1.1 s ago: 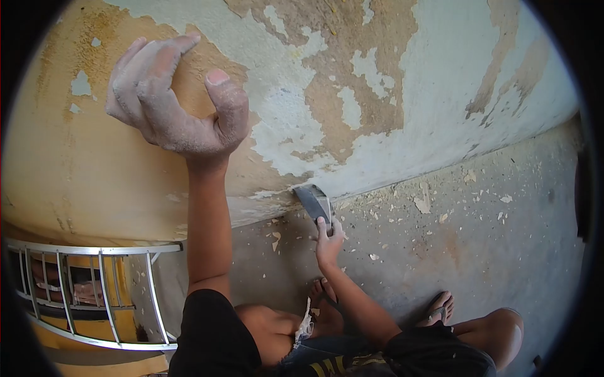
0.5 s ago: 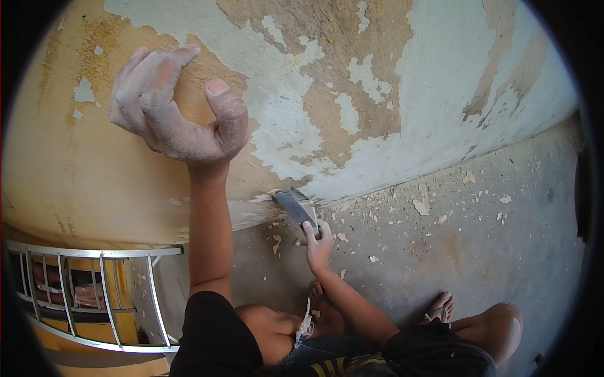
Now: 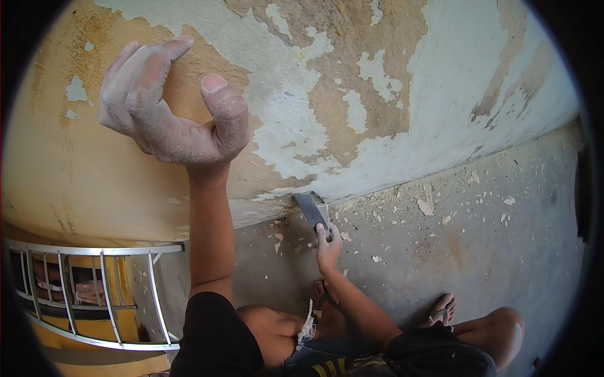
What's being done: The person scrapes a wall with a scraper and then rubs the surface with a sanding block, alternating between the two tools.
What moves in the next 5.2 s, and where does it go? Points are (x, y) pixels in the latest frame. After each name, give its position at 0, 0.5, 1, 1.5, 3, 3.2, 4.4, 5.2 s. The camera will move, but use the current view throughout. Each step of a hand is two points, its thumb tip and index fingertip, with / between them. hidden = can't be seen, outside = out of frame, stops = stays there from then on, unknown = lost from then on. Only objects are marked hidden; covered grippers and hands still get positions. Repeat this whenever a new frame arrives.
dark scraper and paintbrush bunch: (313, 211) (311, 204) (311, 204) (318, 210) (313, 212) (302, 208) (317, 203) (270, 229)
left hand: (216, 73)/(181, 40) (216, 74)/(180, 42) (212, 73)/(177, 40) (216, 72)/(181, 36) (213, 74)/(173, 40) (214, 80)/(175, 48) (214, 165)/(191, 152) (187, 149)/(148, 134)
right hand: (319, 223)/(318, 224) (319, 217)/(320, 215) (319, 219)/(318, 219) (323, 219)/(322, 219) (319, 219)/(321, 216) (313, 220)/(313, 217) (323, 215)/(323, 213) (285, 240)/(282, 239)

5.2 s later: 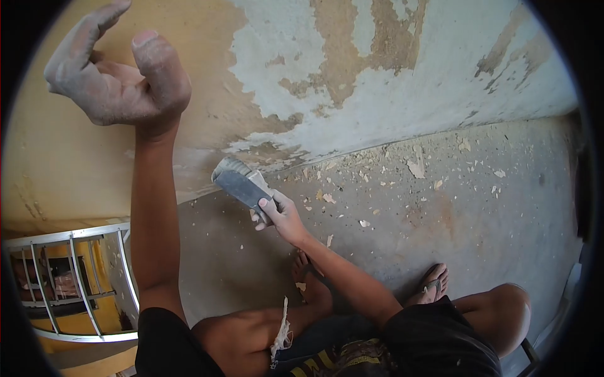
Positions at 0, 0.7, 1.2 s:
dark scraper and paintbrush bunch: (245, 187) (164, 216) (53, 285)
left hand: (141, 37)/(98, 16) (133, 223)/(137, 189) (27, 274)/(33, 250)
right hand: (263, 199)/(259, 199) (185, 225)/(191, 226) (68, 314)/(81, 276)

